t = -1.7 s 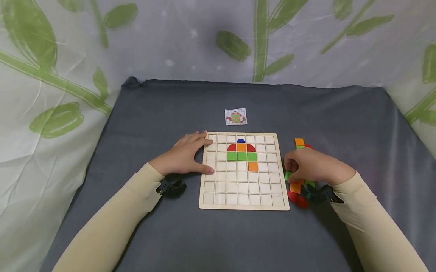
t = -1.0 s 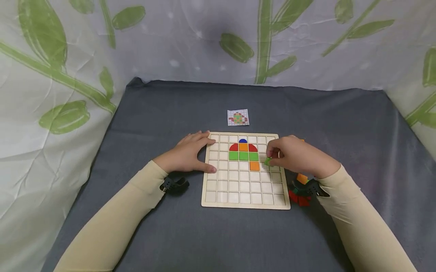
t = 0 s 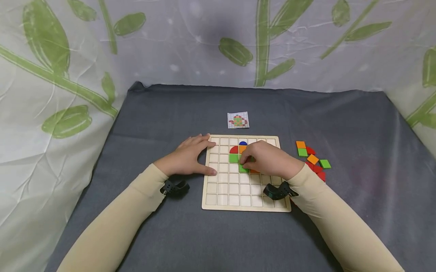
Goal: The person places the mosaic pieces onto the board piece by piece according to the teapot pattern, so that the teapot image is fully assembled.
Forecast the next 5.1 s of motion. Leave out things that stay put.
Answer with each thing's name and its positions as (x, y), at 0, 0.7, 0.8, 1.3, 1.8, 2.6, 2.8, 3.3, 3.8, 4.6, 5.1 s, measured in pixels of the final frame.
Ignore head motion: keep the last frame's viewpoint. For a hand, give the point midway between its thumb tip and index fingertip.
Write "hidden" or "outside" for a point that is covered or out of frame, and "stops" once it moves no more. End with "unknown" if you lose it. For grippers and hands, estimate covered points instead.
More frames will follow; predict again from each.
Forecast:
orange square tile: (300, 144) (300, 144) (300, 144) (300, 145) (300, 145) (290, 148) (282, 149) (251, 155) (234, 166) stops
right hand: (236, 168) (238, 170) (241, 169) (269, 153) (291, 143) (283, 147) (276, 148) (246, 155) (229, 165) (239, 165) (276, 153)

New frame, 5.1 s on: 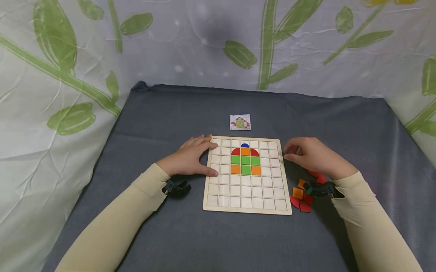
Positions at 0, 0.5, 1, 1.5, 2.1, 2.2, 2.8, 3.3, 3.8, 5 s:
green square tile: (300, 160) (299, 160) (294, 165) (274, 168) (257, 180) stops
orange square tile: (302, 184) (302, 184) (302, 184) (302, 184) (302, 184) (302, 184) (302, 184) (302, 184) (301, 184) (249, 173)
right hand: (277, 156) (289, 160) (286, 164) (268, 169) (250, 178) (250, 178) (259, 173) (282, 170) (291, 183) (244, 174)

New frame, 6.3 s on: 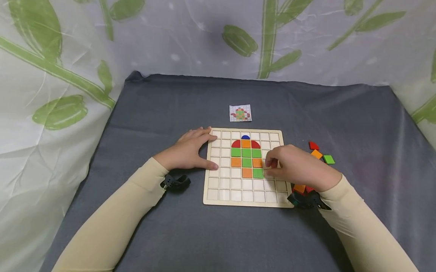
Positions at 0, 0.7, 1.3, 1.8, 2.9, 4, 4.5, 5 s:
green square tile: hidden hidden (322, 183) (321, 183) (250, 167) (235, 173) stops
right hand: (260, 172) (290, 186) (304, 184) (309, 184) (247, 168) (232, 175) (233, 175) (261, 162)

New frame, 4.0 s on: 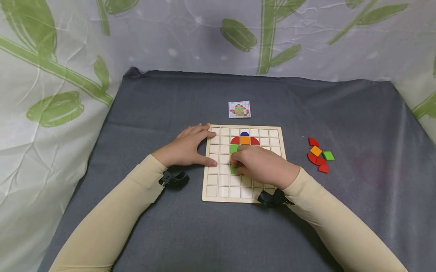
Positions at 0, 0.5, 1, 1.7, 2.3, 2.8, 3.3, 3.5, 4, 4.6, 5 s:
orange square tile: (316, 150) (316, 150) (316, 150) (314, 150) (303, 151) (277, 162) (257, 180) stops
right hand: (231, 172) (232, 172) (261, 159) (305, 153) (297, 152) (274, 164) (254, 180) (251, 181) (269, 173) (312, 158) (314, 159)

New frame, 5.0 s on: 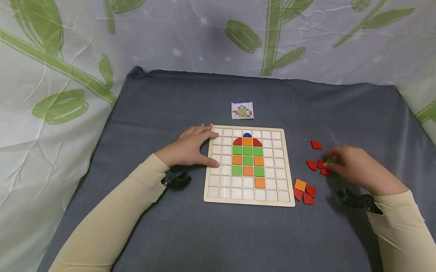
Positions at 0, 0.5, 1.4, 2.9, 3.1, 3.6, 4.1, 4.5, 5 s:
green square tile: (330, 161) (307, 164) (249, 180) stops
orange square tile: (300, 185) (300, 185) hidden (300, 184) (300, 184) (301, 184) (298, 177) (274, 174) (238, 181)
right hand: (316, 162) (295, 166) (239, 185) (288, 190) (292, 188) (293, 187) (291, 180) (267, 179) (234, 184)

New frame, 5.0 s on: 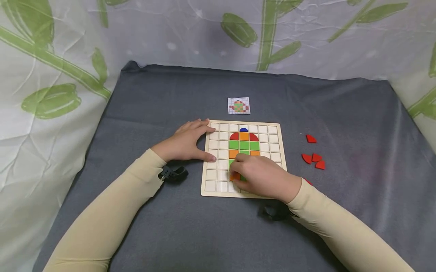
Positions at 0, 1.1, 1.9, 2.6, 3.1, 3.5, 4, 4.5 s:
red quarter-circle tile: (311, 139) hidden (305, 138) (273, 145) (263, 144) stops
right hand: (231, 179) (294, 141) (294, 140) (264, 149) (258, 150) (256, 148) (256, 149) (260, 148)

